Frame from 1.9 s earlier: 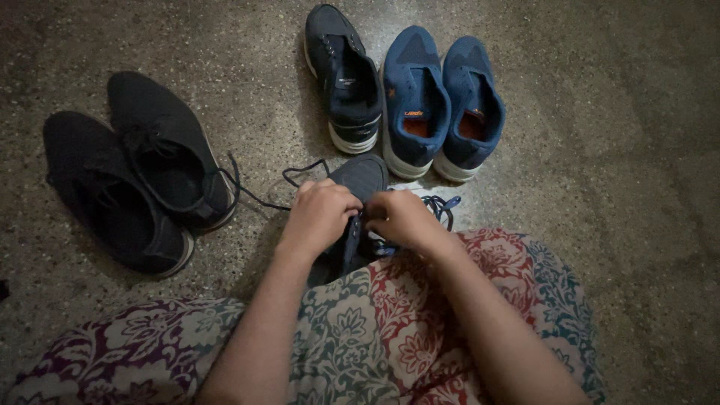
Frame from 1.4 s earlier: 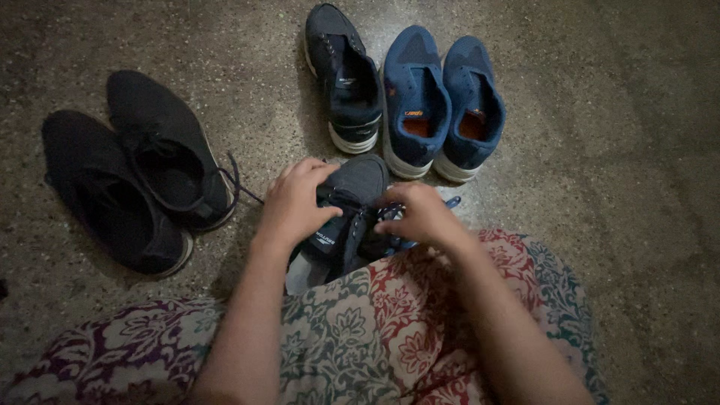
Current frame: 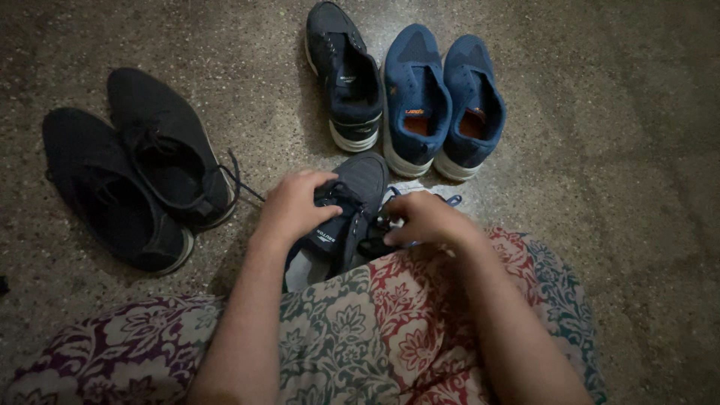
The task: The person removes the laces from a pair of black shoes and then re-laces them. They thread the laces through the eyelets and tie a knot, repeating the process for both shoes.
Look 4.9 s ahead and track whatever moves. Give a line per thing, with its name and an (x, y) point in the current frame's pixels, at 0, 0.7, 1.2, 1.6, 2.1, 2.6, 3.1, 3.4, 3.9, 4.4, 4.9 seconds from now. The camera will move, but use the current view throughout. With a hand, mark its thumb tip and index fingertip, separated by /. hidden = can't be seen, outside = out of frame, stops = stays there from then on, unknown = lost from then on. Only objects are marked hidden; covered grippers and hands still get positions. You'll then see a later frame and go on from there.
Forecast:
dark navy shoelace: (358, 204) (362, 208) (365, 208) (347, 196) (353, 203) (333, 173) (330, 202) (338, 197) (332, 199) (332, 199) (277, 200)
left hand: (337, 213)/(334, 177) (335, 212)/(328, 189) (333, 208)/(326, 189) (304, 180)/(307, 157) (328, 217)/(328, 215) (255, 184)/(263, 190) (318, 207)/(321, 198) (330, 203)/(327, 200) (328, 211)/(316, 198) (328, 212)/(320, 198) (358, 237)/(355, 223)
right hand: (391, 242)/(387, 216) (418, 237)/(412, 230) (443, 196)/(446, 189) (422, 167)/(421, 155) (399, 189)/(393, 182) (435, 162)/(429, 155) (347, 217)/(342, 192) (354, 206)/(350, 196) (344, 202)/(347, 196) (341, 205)/(344, 200) (339, 207)/(341, 198)

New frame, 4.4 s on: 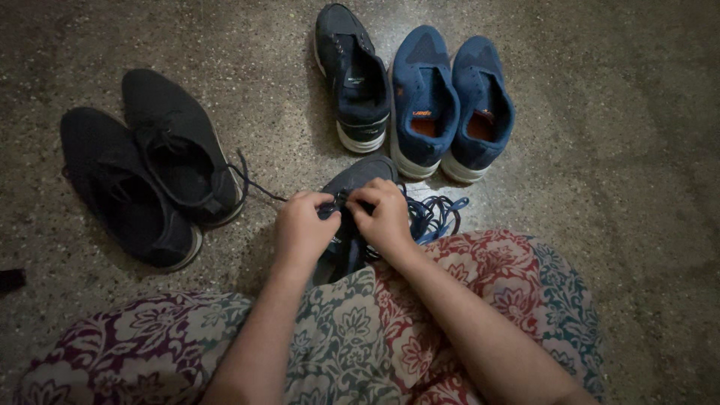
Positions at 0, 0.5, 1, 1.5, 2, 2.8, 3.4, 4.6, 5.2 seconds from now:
dark navy shoelace: (341, 199) (288, 199) (328, 197) (328, 196) (333, 196) (338, 198) (325, 196) (340, 198) (312, 200)
left hand: (337, 212)/(330, 198) (366, 237)/(363, 222) (390, 264)/(389, 248) (386, 242)/(383, 229) (307, 169)/(308, 158) (328, 200)/(327, 194) (286, 179)/(285, 178) (332, 204)/(326, 201) (242, 171)/(233, 168)

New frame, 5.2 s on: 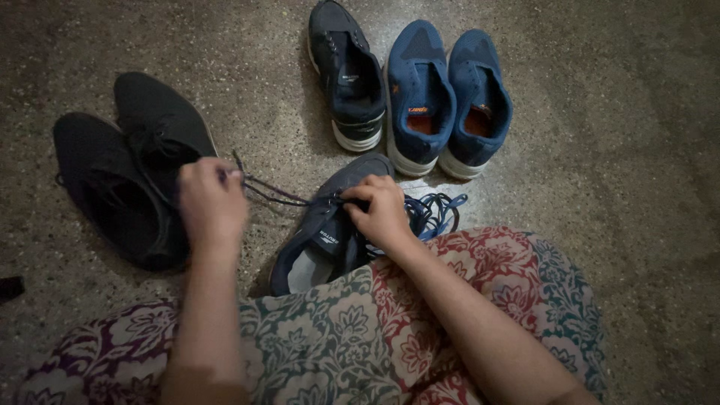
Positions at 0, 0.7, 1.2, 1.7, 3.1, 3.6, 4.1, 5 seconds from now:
dark navy shoelace: (306, 201) (320, 200) (326, 198) (311, 201) (328, 198) (332, 197) (323, 189) (310, 182)
left hand: (235, 174)/(226, 172) (304, 196)/(304, 194) (314, 196)/(308, 186) (282, 193)/(277, 198) (313, 203)/(312, 197) (316, 206)/(307, 204) (296, 160)/(315, 187) (236, 139)/(255, 132)
right hand: (348, 206)/(345, 195) (347, 209)/(345, 195) (340, 213)/(341, 196) (369, 195)/(358, 178) (346, 210)/(338, 205) (376, 181)/(367, 176) (353, 194)/(347, 176) (364, 201)/(361, 198)

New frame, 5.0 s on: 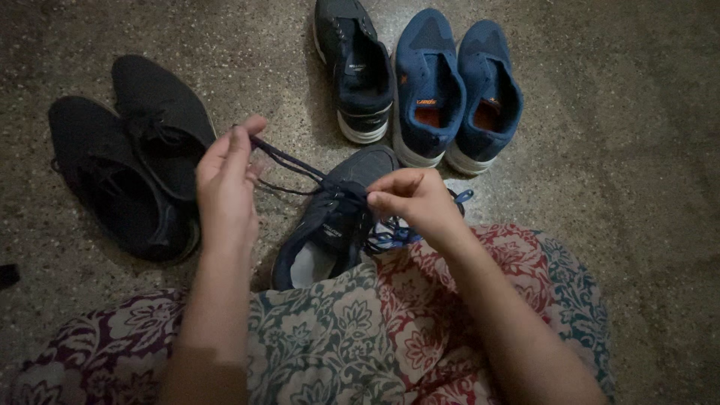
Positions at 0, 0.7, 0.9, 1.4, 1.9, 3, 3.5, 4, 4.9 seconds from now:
dark navy sneaker with grey insole: (332, 219) (332, 219) (332, 219) (348, 225) (353, 223) (347, 222) stops
dark navy shoelace: (317, 178) (339, 187) (340, 187) (317, 176) (317, 177) (361, 205) stops
left hand: (243, 131)/(261, 124) (350, 195)/(352, 185) (349, 203)/(349, 195) (348, 216)/(347, 210) (357, 224)/(356, 218) (340, 212)/(346, 200) (343, 214)/(344, 203) (344, 215)/(345, 205) (343, 217)/(346, 197)
right hand: (372, 198)/(369, 195) (363, 198)/(368, 190) (364, 203)/(364, 193) (371, 230)/(366, 223) (375, 235)/(375, 222) (376, 242)/(379, 224) (420, 258)/(412, 241) (382, 245)/(380, 236) (408, 260)/(401, 243)

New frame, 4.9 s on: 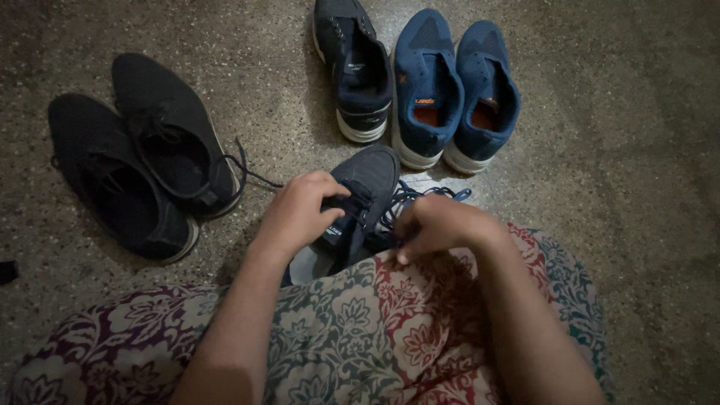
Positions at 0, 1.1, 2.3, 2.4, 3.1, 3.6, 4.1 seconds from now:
dark navy shoelace: (360, 205) (353, 202) (305, 167) (305, 167) (322, 169) (302, 175) (304, 176)
left hand: (341, 214)/(345, 194) (323, 195)/(318, 192) (211, 123)/(230, 110) (209, 124)/(229, 111) (302, 150)/(283, 135) (357, 197)/(360, 193) (360, 204)/(360, 203)
right hand: (406, 257)/(400, 240) (394, 235)/(388, 211) (357, 243)/(351, 246) (379, 225)/(375, 228) (371, 195)/(380, 198) (382, 211)/(376, 204) (387, 218)/(375, 213)

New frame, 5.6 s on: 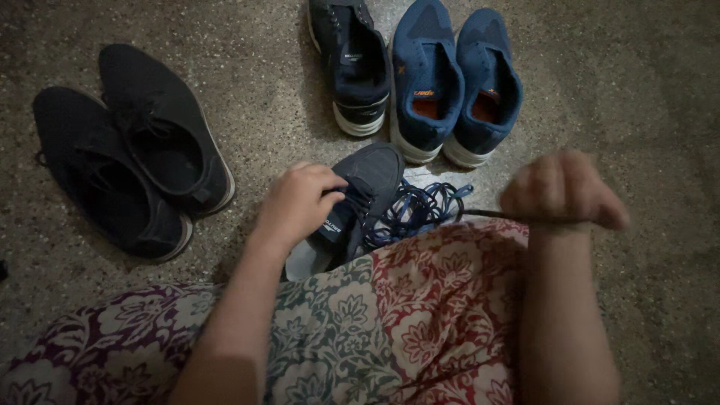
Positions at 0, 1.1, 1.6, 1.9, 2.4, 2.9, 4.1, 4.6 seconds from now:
dark navy shoelace: (394, 214) (381, 219) (384, 224) (414, 224) (461, 186) (438, 194) (367, 203) (361, 199)
left hand: (341, 196)/(342, 184) (316, 177)/(320, 171) (335, 194)/(336, 187) (333, 191)/(333, 186) (326, 187)/(332, 181) (338, 203)/(335, 192) (327, 195)/(332, 188) (328, 196)/(333, 189)
right hand: (611, 219)/(575, 222) (434, 277)/(440, 278) (465, 292)/(456, 286) (594, 219)/(580, 220) outside/(710, 124) (520, 111)/(508, 124) (372, 202)/(371, 196) (365, 199)/(366, 195)

